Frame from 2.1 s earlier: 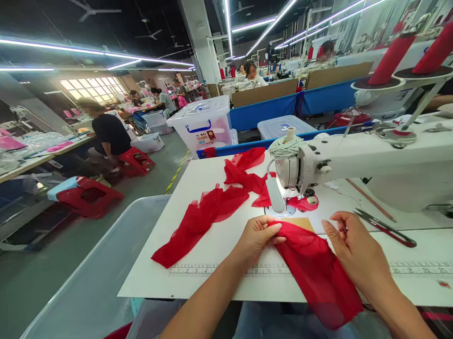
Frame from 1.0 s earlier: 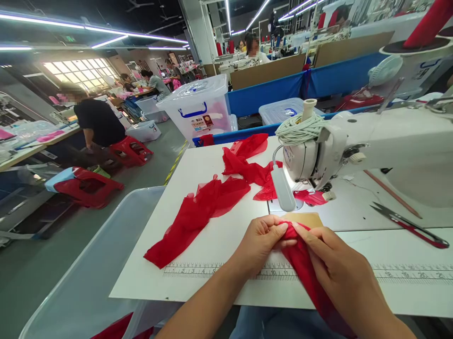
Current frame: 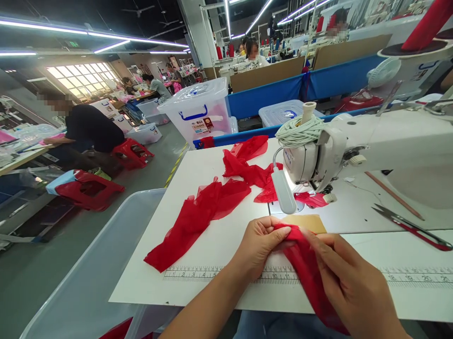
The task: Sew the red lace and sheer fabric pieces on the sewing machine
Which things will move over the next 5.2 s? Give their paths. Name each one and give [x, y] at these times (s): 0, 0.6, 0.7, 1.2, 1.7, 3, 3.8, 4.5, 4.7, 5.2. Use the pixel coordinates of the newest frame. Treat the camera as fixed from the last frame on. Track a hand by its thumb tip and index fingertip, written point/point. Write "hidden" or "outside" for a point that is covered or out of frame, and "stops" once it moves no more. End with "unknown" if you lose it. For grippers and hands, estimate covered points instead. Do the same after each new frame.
red sheer fabric piece: [309, 270] [306, 270] [306, 270] [305, 271] [309, 274] [318, 281] [306, 277] [305, 276] [305, 276] [311, 277]
right hand: [322, 255]/[302, 231] [317, 254]/[295, 230] [317, 254]/[295, 231] [311, 250]/[294, 233] [318, 248]/[303, 232] [315, 232]/[313, 238] [314, 250]/[292, 229] [314, 252]/[292, 230] [314, 252]/[292, 230] [316, 242]/[305, 225]

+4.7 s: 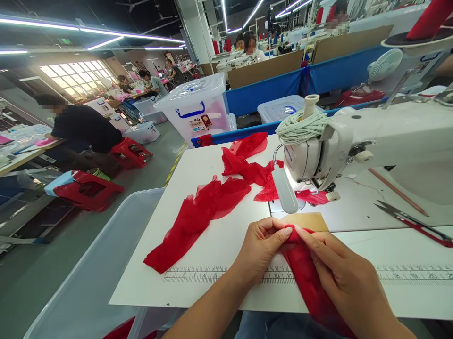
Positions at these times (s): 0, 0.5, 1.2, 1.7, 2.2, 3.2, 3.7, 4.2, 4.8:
right hand: [317, 252]/[294, 229] [319, 241]/[307, 224] [316, 252]/[295, 230] [309, 249]/[295, 234] [309, 249]/[294, 228] [316, 253]/[295, 230] [304, 243]/[293, 232] [309, 250]/[293, 229] [304, 247]/[294, 233]

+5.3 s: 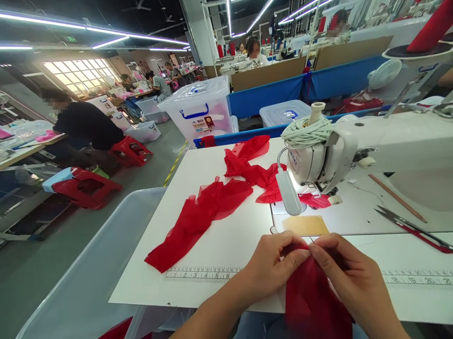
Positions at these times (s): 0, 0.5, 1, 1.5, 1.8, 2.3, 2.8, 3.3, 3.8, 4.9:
red sheer fabric piece: [311, 297] [323, 322] [313, 314] [326, 330] [287, 313] [294, 318] [289, 330] [330, 299] [329, 290] [333, 283]
pointed pick tool with black cord: [316, 247] [390, 278] [340, 266] [347, 309] [353, 304] [362, 297] [436, 324] [355, 257] [360, 255] [370, 254]
left hand: [310, 251]/[308, 261] [327, 289]/[311, 297] [310, 258]/[309, 264] [312, 268]/[316, 290] [291, 243]/[289, 256] [304, 249]/[304, 261] [301, 258]/[290, 276] [309, 228]/[298, 233] [291, 213]/[283, 224] [313, 240]/[296, 218]
right hand: [312, 244]/[315, 255] [395, 229]/[403, 248] [310, 265]/[300, 258] [325, 262]/[329, 282] [341, 238]/[337, 239] [316, 248]/[322, 256] [352, 232]/[366, 245] [321, 246]/[318, 254] [330, 248]/[332, 257] [344, 238]/[345, 259]

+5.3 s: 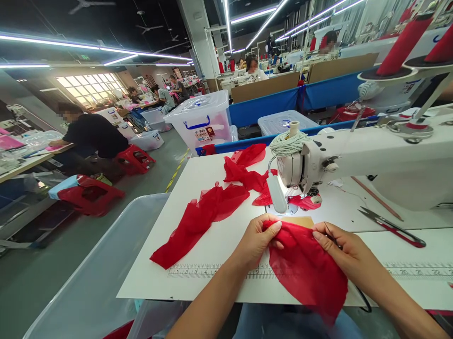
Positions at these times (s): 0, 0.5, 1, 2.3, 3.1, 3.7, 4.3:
red sheer fabric piece: [309, 266] [305, 265] [302, 266] [299, 257] [289, 247] [286, 238] [296, 250]
pointed pick tool with black cord: [334, 241] [331, 236] [323, 239] [327, 237] [322, 233] [328, 239] [319, 239]
left hand: [288, 222]/[283, 230] [292, 227]/[286, 231] [291, 228]/[288, 236] [282, 216]/[275, 231] [277, 215]/[274, 222] [269, 210]/[266, 212] [294, 229]/[290, 229]
right hand: [314, 231]/[318, 247] [310, 227]/[311, 240] [303, 227]/[304, 238] [308, 224]/[304, 217] [303, 220]/[296, 219] [306, 230]/[308, 235] [299, 228]/[293, 220]

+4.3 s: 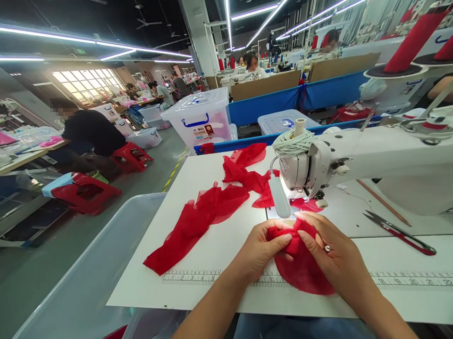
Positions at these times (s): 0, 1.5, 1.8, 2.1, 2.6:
red sheer fabric piece: [301, 259] [294, 252] [294, 252] [293, 252] [289, 255]
left hand: [299, 236]/[294, 235] [291, 224]/[291, 231] [292, 226]/[291, 234] [291, 227]/[291, 233] [288, 226]/[285, 236]
right hand: [304, 234]/[296, 225] [314, 249]/[296, 227] [312, 250]/[294, 229] [311, 251]/[293, 229] [300, 247]/[288, 231]

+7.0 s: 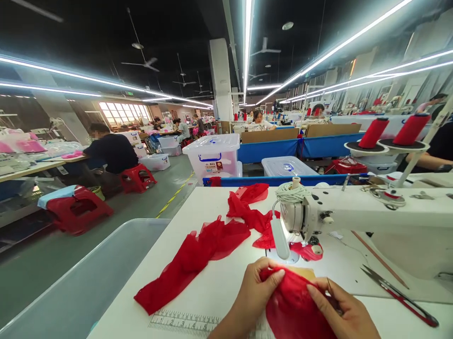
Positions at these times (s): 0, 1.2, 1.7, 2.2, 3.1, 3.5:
red sheer fabric piece: [296, 303] [307, 290] [311, 316] [319, 305] [300, 293] [318, 302]
pointed pick tool with black cord: [333, 300] [340, 311] [337, 302] outside outside outside
left hand: [288, 268]/[284, 275] [303, 290]/[299, 271] [305, 278]/[305, 285] [299, 280]/[304, 289] [297, 305]/[313, 287] [305, 288]/[307, 283]
right hand: [308, 284]/[310, 294] [315, 294]/[311, 306] [315, 290]/[311, 303] [345, 270]/[341, 269] [312, 303]/[301, 290] [332, 275]/[334, 296]

